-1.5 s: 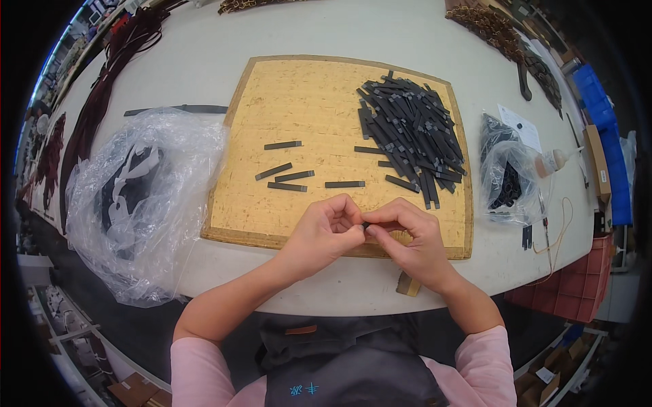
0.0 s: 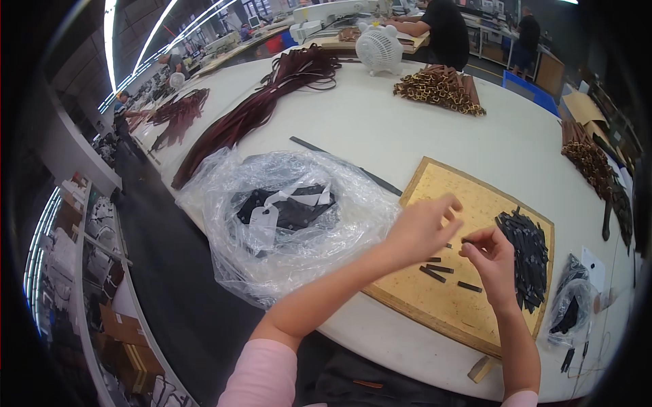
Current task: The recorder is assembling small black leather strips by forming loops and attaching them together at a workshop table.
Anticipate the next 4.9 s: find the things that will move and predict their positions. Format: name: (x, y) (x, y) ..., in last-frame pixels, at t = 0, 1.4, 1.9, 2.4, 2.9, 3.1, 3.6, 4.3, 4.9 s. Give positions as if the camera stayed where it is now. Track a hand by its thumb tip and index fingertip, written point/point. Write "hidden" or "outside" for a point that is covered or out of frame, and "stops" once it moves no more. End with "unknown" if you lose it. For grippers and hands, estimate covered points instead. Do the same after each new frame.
small black leather loop: (466, 241) (424, 212) (414, 218) (416, 218) (421, 217) (420, 213) (417, 210) (399, 202) (399, 204)
long black leather strap: (346, 164) (401, 203) (399, 205) (366, 188) (394, 204) (398, 205) (373, 178) (385, 178) (374, 176)
left hand: (455, 221)/(454, 210) (412, 210)/(419, 197) (414, 209)/(406, 202) (418, 203)/(406, 203) (405, 214)/(406, 212) (409, 221)/(410, 216) (408, 215)/(414, 202) (401, 205)/(407, 190) (395, 207)/(408, 192)
right hand: (465, 247)/(471, 242) (428, 218)/(429, 205) (416, 224)/(417, 212) (414, 225)/(415, 210) (420, 224)/(421, 207) (422, 218)/(424, 208) (423, 215)/(430, 218) (409, 229)/(421, 228) (419, 219)/(431, 222)

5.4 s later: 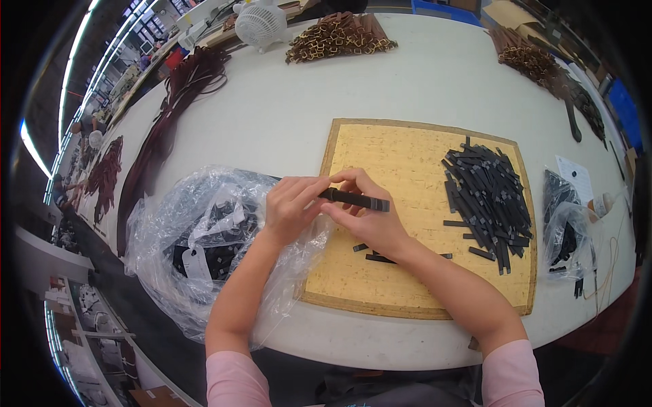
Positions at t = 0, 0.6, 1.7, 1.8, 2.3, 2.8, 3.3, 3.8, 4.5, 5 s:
long black leather strap: (277, 179) (290, 177) (257, 169) stops
short black leather strip: (444, 255) (444, 255) (444, 255) (444, 255) (444, 255) (437, 270) (450, 288) (449, 289) (447, 290) (452, 325)
left hand: (326, 199)/(329, 181) (332, 197)/(333, 185) (253, 162)/(255, 150) (260, 161)/(264, 150) (408, 246)/(414, 241) (424, 273)/(427, 263) (438, 291)/(436, 286) (443, 307)/(454, 301) (432, 289)/(435, 282) (448, 329)/(460, 320)
right hand: (328, 206)/(337, 191) (336, 203)/(343, 190) (546, 218)/(543, 208) (578, 237)/(579, 225) (462, 266)/(459, 257) (443, 278)/(442, 266) (463, 284)/(456, 290) (474, 278)/(463, 281) (466, 280)/(448, 290) (454, 310)/(448, 306)

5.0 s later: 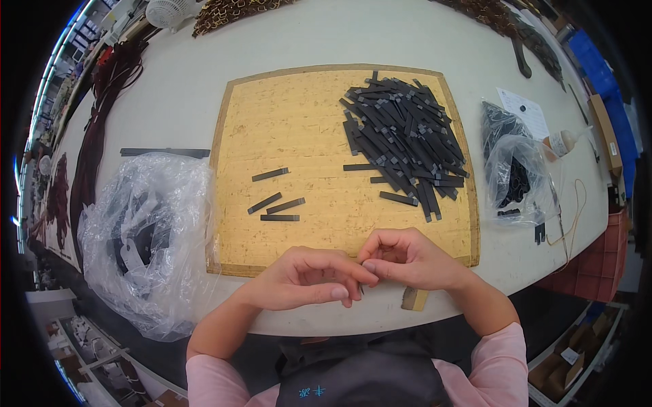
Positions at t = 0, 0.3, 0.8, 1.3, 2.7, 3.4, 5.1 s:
short black leather strip: (361, 288) (361, 270) (357, 243) (358, 245) (339, 253) (349, 241) (352, 241)
left hand: (351, 294)/(368, 282) (350, 273)/(358, 265) (346, 253)/(346, 239) (347, 253)/(347, 244) (330, 256)/(328, 251) (337, 246)/(333, 244) (349, 247)/(345, 247)
right hand: (366, 269)/(359, 264) (369, 269)/(354, 254) (364, 253)/(359, 233) (364, 253)/(362, 237) (359, 266)/(358, 259) (373, 236)/(359, 235) (358, 242)/(359, 242)

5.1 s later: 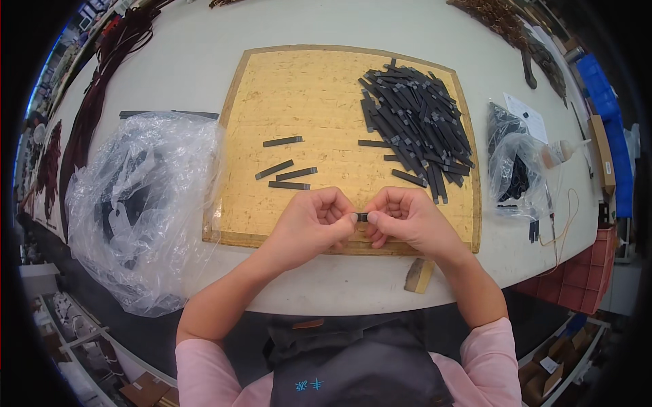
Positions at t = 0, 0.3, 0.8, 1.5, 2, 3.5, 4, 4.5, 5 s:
short black leather strip: (362, 217) (359, 216) (359, 217) (358, 218) (359, 218) (360, 218) (365, 226) (368, 231) (371, 233)
left hand: (358, 222)/(353, 223) (355, 218)/(348, 219) (354, 218)/(348, 220) (354, 218)/(349, 221) (353, 220)/(349, 220) (355, 222)/(350, 222) (358, 236)/(355, 227) (352, 237)/(359, 226) (351, 238)/(363, 225)
right hand: (368, 217)/(367, 218) (365, 218)/(363, 218) (364, 218)/(368, 220) (363, 221)/(369, 221) (363, 220)/(368, 222) (362, 222)/(369, 220) (370, 234)/(376, 225) (377, 239)/(377, 223) (380, 240)/(381, 227)

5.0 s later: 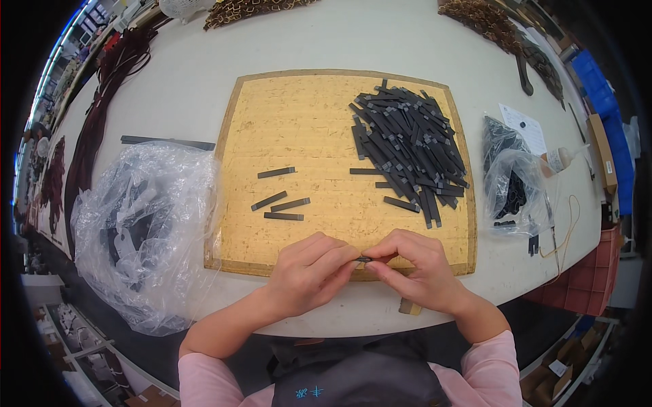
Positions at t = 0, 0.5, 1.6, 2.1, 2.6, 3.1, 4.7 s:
short black leather strip: (364, 259) (365, 269) (361, 259) (366, 262) (363, 258) (367, 256) (362, 237)
left hand: (345, 264)/(355, 253) (342, 267)/(357, 261) (342, 263)/(355, 251) (356, 268)/(365, 258) (354, 267)/(361, 254) (353, 261)/(359, 253) (355, 241)/(355, 238)
right hand: (372, 266)/(373, 255) (373, 274)/(377, 264) (367, 267)/(373, 258) (366, 267)/(367, 264) (371, 257)/(364, 254) (370, 263)/(374, 259) (365, 234)/(370, 237)

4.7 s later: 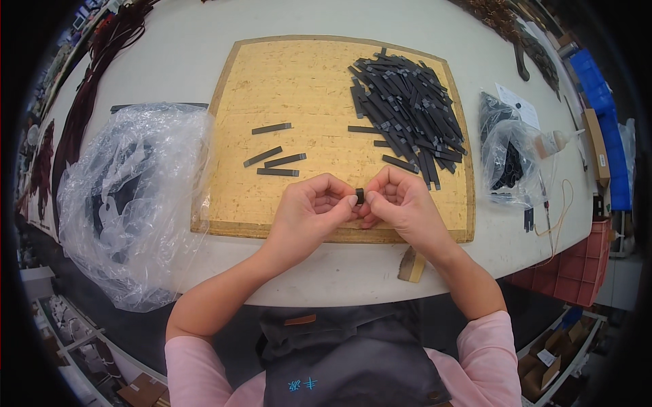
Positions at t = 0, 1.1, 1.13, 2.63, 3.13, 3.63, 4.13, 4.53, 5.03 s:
left hand: (353, 199)/(353, 198) (354, 209)/(354, 206) (354, 209)/(354, 205) (368, 216)/(357, 199) (352, 198)/(355, 186) (352, 210)/(355, 204) stops
right hand: (363, 193)/(368, 197) (369, 199)/(369, 199) (369, 199)/(369, 199) (380, 196)/(367, 199) (367, 196)/(367, 190) (369, 206)/(364, 200) (367, 206)/(364, 199) (362, 208)/(365, 204) (358, 205)/(361, 198)

